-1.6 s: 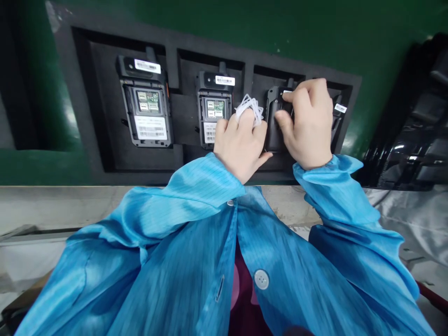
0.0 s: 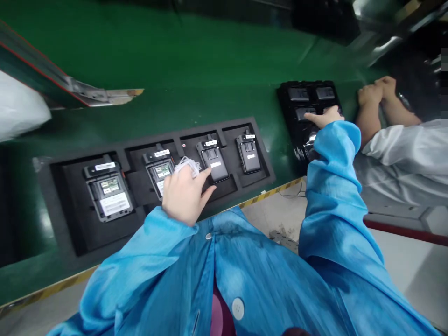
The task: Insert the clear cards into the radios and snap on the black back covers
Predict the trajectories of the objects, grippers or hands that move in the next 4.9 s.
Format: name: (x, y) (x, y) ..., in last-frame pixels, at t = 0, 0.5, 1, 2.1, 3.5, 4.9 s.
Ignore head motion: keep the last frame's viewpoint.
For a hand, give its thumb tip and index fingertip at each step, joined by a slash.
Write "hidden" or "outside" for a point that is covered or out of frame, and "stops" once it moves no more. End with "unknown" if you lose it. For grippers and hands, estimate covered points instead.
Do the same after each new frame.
bunch of clear cards: (187, 167) (89, 200) (125, 183) (131, 180) (134, 182) (113, 189)
black radio with barcode label: (161, 170) (161, 170) (161, 170) (161, 174) (154, 177) (160, 180)
left hand: (210, 183)/(207, 168) (151, 204)/(134, 187) (170, 200)/(150, 179) (169, 200)/(151, 180) (168, 202)/(156, 178) (119, 198)/(109, 170)

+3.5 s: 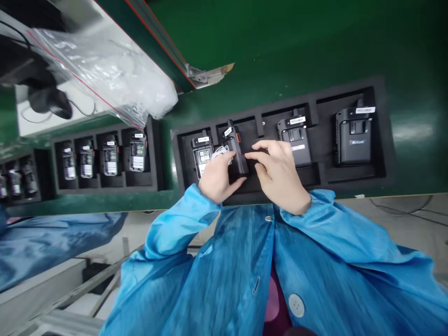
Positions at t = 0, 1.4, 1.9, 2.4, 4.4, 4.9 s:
bunch of clear cards: (221, 153) (211, 157) (166, 173) (170, 171) hidden hidden
black back cover: hidden hidden outside (250, 93) (178, 209) (182, 207)
left hand: (242, 176)/(236, 152) (215, 165)/(209, 140) (162, 179)/(153, 174) (207, 181)/(192, 166) (174, 214)/(211, 198) (185, 218)/(212, 214)

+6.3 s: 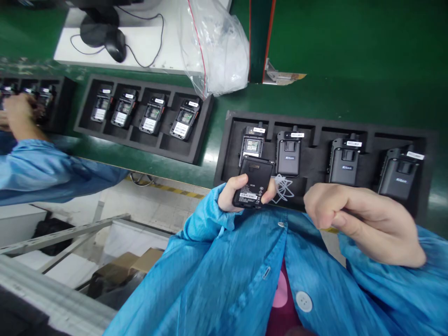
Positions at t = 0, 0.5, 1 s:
bunch of clear cards: (282, 189) (269, 171) hidden
black back cover: (253, 182) (241, 173) hidden
left hand: (236, 169)/(262, 198) (237, 168)/(253, 188) unknown
right hand: (324, 215)/(324, 228) (281, 237)/(289, 224) (309, 219)/(321, 226)

